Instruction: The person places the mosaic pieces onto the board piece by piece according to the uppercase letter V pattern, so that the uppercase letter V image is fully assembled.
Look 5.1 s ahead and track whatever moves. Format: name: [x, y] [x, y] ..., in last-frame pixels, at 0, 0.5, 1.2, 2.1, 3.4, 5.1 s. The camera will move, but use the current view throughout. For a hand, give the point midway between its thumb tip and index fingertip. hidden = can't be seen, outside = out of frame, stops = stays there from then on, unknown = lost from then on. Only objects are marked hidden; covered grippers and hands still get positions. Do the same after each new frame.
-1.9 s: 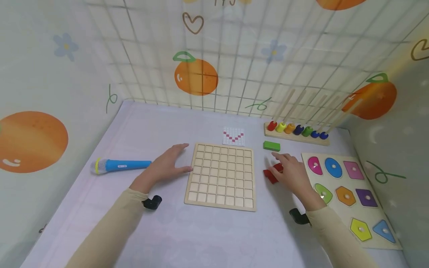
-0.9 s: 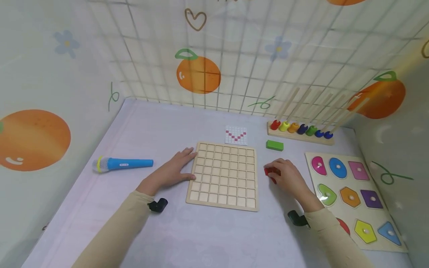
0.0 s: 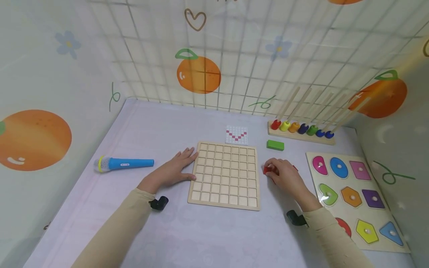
red square mosaic tile: [266, 170] [265, 170] [262, 169] [251, 174] [228, 186] [225, 190]
right hand: [264, 171] [263, 169] [261, 168] [250, 173] [227, 187] [222, 191]

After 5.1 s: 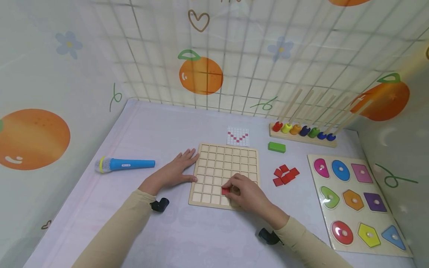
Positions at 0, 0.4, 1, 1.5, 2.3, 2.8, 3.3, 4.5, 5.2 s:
red square mosaic tile: [278, 182] [278, 182] [278, 182] [278, 182] [278, 182] [278, 182] [278, 182] [268, 178] [268, 178]
right hand: [223, 193] [223, 193] [224, 192] [228, 190] [243, 185] [259, 180] [270, 179] [264, 180] [263, 179]

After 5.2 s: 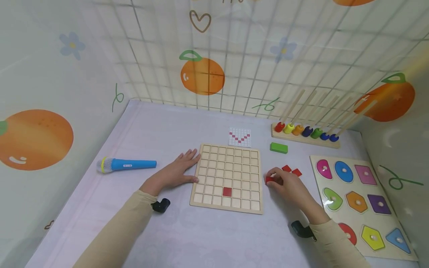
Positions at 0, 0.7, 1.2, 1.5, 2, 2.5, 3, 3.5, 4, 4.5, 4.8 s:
red square mosaic tile: [269, 179] [266, 177] [259, 175] [253, 176] [243, 180] [230, 181] [223, 181] [218, 181] stops
right hand: [265, 180] [264, 176] [258, 175] [252, 176] [240, 179] [228, 181] [220, 181] [217, 181] stops

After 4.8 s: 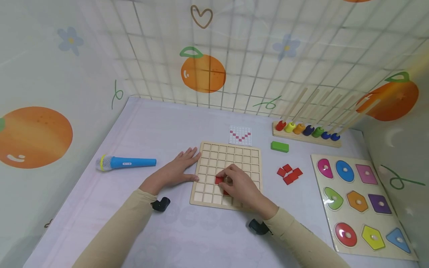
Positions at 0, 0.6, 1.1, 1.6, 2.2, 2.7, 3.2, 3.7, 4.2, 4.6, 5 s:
red square mosaic tile: [282, 172] [282, 172] [282, 172] [282, 172] [282, 172] [282, 172] [280, 172] [273, 174] stops
right hand: [217, 181] [221, 181] [228, 181] [240, 179] [261, 173] [273, 170] [277, 171] [270, 172] stops

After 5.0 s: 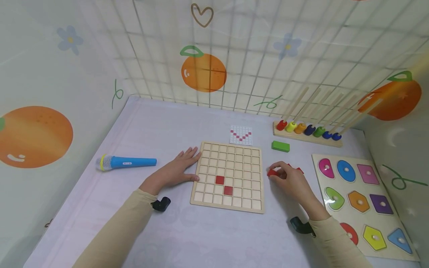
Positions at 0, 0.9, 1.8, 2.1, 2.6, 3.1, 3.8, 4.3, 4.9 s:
red square mosaic tile: [271, 173] [263, 171] [242, 171] [235, 171] [224, 170] [217, 170] [211, 170] stops
right hand: [269, 173] [262, 170] [241, 171] [234, 171] [223, 170] [215, 170] [210, 170] stops

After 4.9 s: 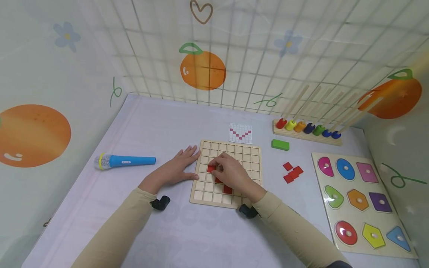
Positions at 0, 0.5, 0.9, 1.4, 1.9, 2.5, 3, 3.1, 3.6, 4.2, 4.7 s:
red square mosaic tile: [288, 178] [288, 178] [288, 178] [288, 178] [288, 178] hidden hidden hidden [287, 178] [287, 178] [276, 177]
right hand: [210, 169] [213, 168] [217, 168] [226, 171] [239, 172] [261, 173] [276, 175] [278, 176] [285, 178] [284, 178] [275, 178]

